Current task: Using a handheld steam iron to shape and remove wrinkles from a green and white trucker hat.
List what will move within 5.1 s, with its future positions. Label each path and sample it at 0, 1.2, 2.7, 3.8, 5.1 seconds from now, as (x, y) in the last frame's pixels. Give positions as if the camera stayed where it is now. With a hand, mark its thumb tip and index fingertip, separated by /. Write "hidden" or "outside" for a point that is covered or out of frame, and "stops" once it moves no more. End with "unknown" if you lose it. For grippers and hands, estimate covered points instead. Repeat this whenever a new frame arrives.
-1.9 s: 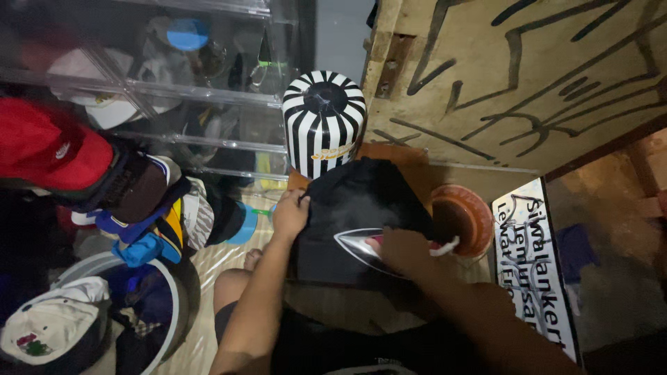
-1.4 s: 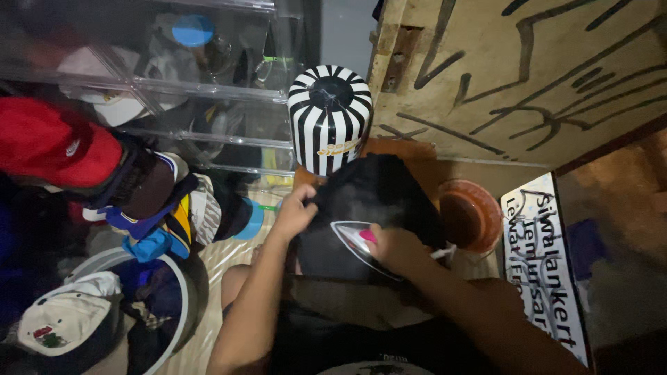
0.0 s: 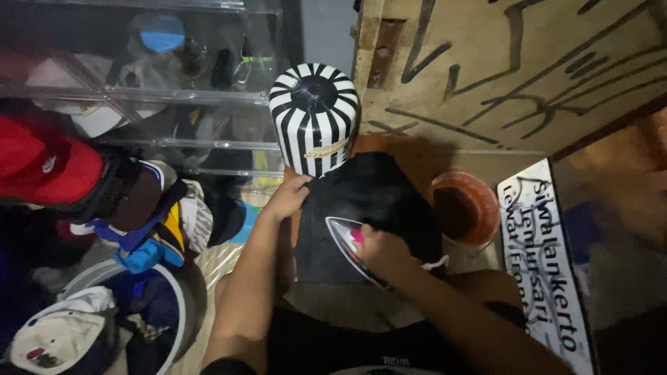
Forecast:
white and pink steam iron: (359, 248) (347, 242) (416, 253) (423, 144) (426, 148)
black cloth: (365, 214) (367, 216) (357, 220) (395, 270) (422, 238)
green and white trucker hat: hidden hidden hidden (412, 208) (366, 207)
left hand: (310, 187)/(318, 181) (307, 192)/(313, 189) (302, 190)/(307, 184) (342, 273)/(346, 279) (347, 212)/(333, 178)
right hand: (355, 246)/(365, 240) (344, 240)/(356, 235) (410, 244)/(420, 238) (418, 153)/(430, 149) (444, 236)/(439, 210)

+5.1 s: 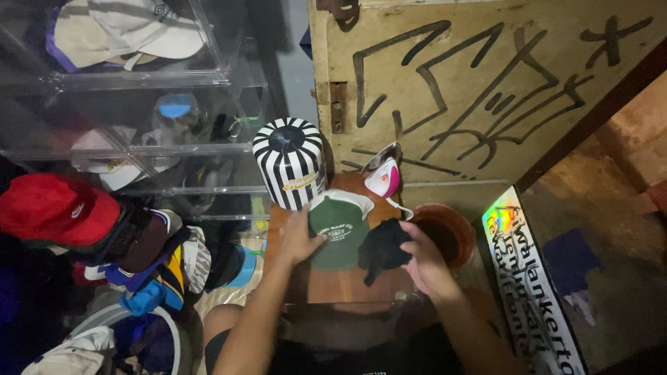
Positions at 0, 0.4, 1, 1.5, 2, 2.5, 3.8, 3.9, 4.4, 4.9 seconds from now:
black cloth: (384, 249) (368, 263) (364, 278) (364, 278) hidden hidden hidden hidden hidden hidden
green and white trucker hat: (339, 229) (316, 227) (343, 235) (342, 237) (337, 235) (335, 234) (334, 238) (336, 240) (330, 236) (325, 230)
left hand: (322, 234)/(310, 206) (285, 222)/(281, 201) (303, 272)/(311, 259) (298, 272)/(309, 261) (299, 268)/(307, 259) (297, 268)/(302, 259) (306, 269)/(308, 262) (293, 267)/(303, 262) (293, 262)/(302, 261) (294, 260)/(298, 257)
right hand: (401, 246)/(398, 225) (366, 263)/(380, 234) (391, 256)/(385, 252) (402, 271)/(390, 254) (384, 260)/(385, 254) (389, 259)/(389, 249) (389, 265)/(388, 256) (399, 259)/(398, 251) (394, 245)/(391, 241) (382, 250)/(381, 240)

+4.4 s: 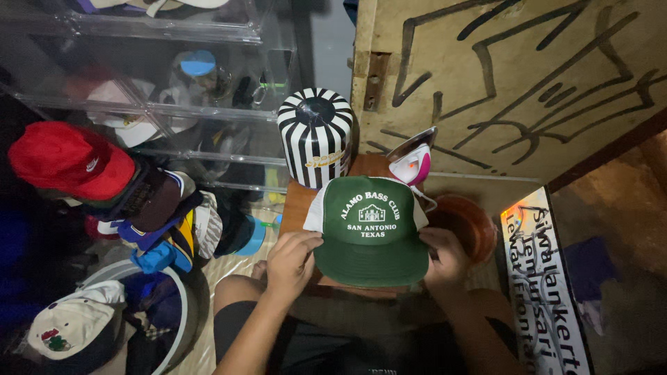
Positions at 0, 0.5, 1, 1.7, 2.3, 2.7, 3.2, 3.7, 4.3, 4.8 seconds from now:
black cloth: hidden hidden (386, 250) (424, 272) (388, 258) (385, 273) (354, 259) (393, 261) (380, 291) (378, 265)
green and white trucker hat: (369, 227) (361, 219) (348, 213) stops
left hand: (313, 244)/(323, 245) (312, 242)/(317, 239) (319, 255)/(316, 233) (361, 248)/(349, 224) (341, 273)/(343, 237) (325, 254)/(329, 246) (294, 224)/(289, 218) (276, 231)/(276, 218) (363, 272)/(370, 249) (313, 225)/(319, 221)
right hand: (422, 239)/(419, 234) (406, 241)/(406, 231) (387, 244)/(397, 224) (453, 269)/(448, 251) (447, 257)/(447, 242) (475, 242)/(471, 230) (462, 240)/(472, 242) (548, 235)/(542, 234) (410, 246)/(408, 243) (444, 252)/(446, 240)

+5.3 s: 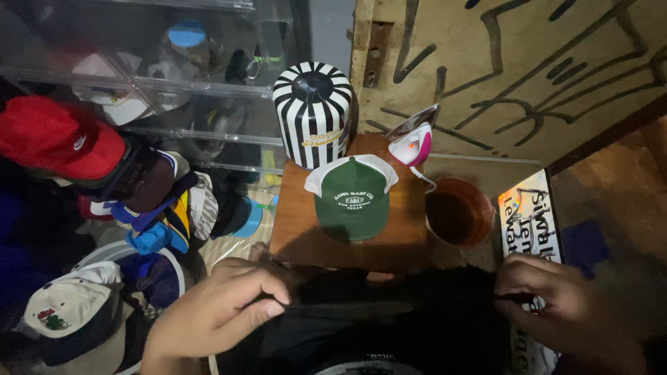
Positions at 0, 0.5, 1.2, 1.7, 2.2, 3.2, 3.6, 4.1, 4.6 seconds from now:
white and pink steam iron: (413, 141) (413, 141) (413, 141) (413, 141) (413, 141) (413, 141) (413, 141) (424, 147) (450, 195)
black cloth: (386, 307) (371, 278) (355, 240) stops
left hand: (277, 301)/(284, 302) (291, 255)/(290, 258) (299, 199)/(294, 200) (306, 201)/(300, 199) (347, 239)/(342, 229) (350, 260)/(339, 220) (350, 259)/(339, 220) (350, 260)/(339, 221) (337, 244)/(332, 215)
right hand: (494, 298)/(497, 298) (453, 257)/(452, 252) (398, 196)/(403, 196) (392, 202)/(394, 201) (389, 220)/(388, 206) (362, 243)/(367, 219) (413, 166)/(432, 156) (436, 159)/(444, 160) (461, 204)/(472, 197)

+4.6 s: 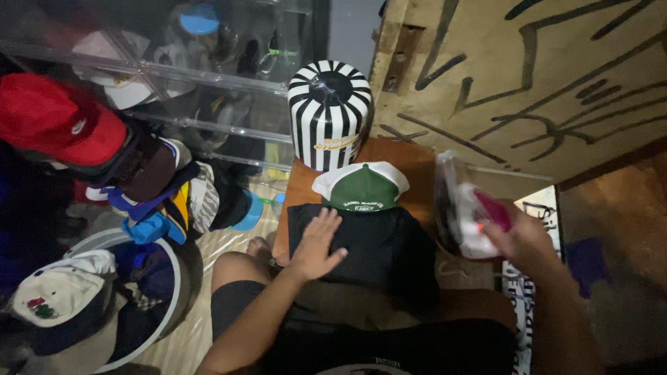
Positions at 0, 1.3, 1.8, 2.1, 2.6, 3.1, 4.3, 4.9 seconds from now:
white and pink steam iron: (471, 214) (365, 231) (364, 231) (363, 232) (363, 231) (365, 230) stops
left hand: (343, 248)/(340, 218) (322, 205)/(323, 201) (324, 201)/(318, 201) (326, 202)/(320, 197) (324, 201)/(323, 197) (325, 202)/(324, 197) (323, 201)/(324, 197) (319, 199)/(322, 197)
right hand: (478, 221)/(489, 213) (356, 233)/(376, 231) (357, 234)/(376, 231) (356, 234)/(376, 231) (356, 235)/(376, 232) (361, 235)/(382, 233) stops

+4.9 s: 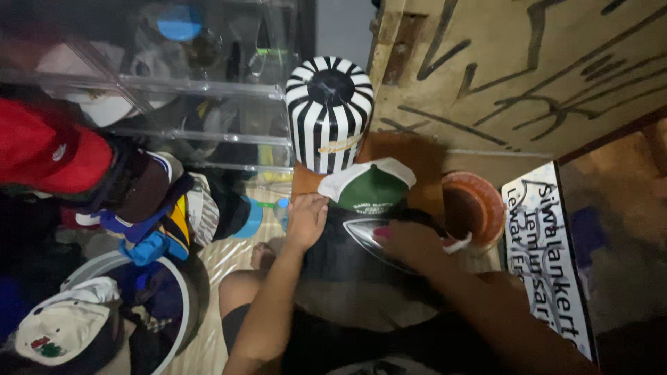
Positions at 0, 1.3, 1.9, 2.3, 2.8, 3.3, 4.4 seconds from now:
white and pink steam iron: (384, 241) (377, 245) (368, 245) (371, 246) (386, 244) (395, 236) (408, 233)
green and white trucker hat: (368, 187) (368, 187) (368, 187) (368, 187) (368, 187) (394, 184) (353, 183)
left hand: (326, 205)/(328, 202) (327, 195)/(326, 191) (326, 197)/(326, 196) (326, 196)/(325, 194) (326, 197)/(324, 195) (398, 183)/(401, 175) (414, 187)/(412, 186)
right hand: (376, 237)/(395, 233) (377, 242)/(385, 239) (370, 243)/(377, 246) (371, 246)/(378, 244) (387, 246)/(391, 240) (388, 240)/(396, 230) (392, 239)/(401, 231)

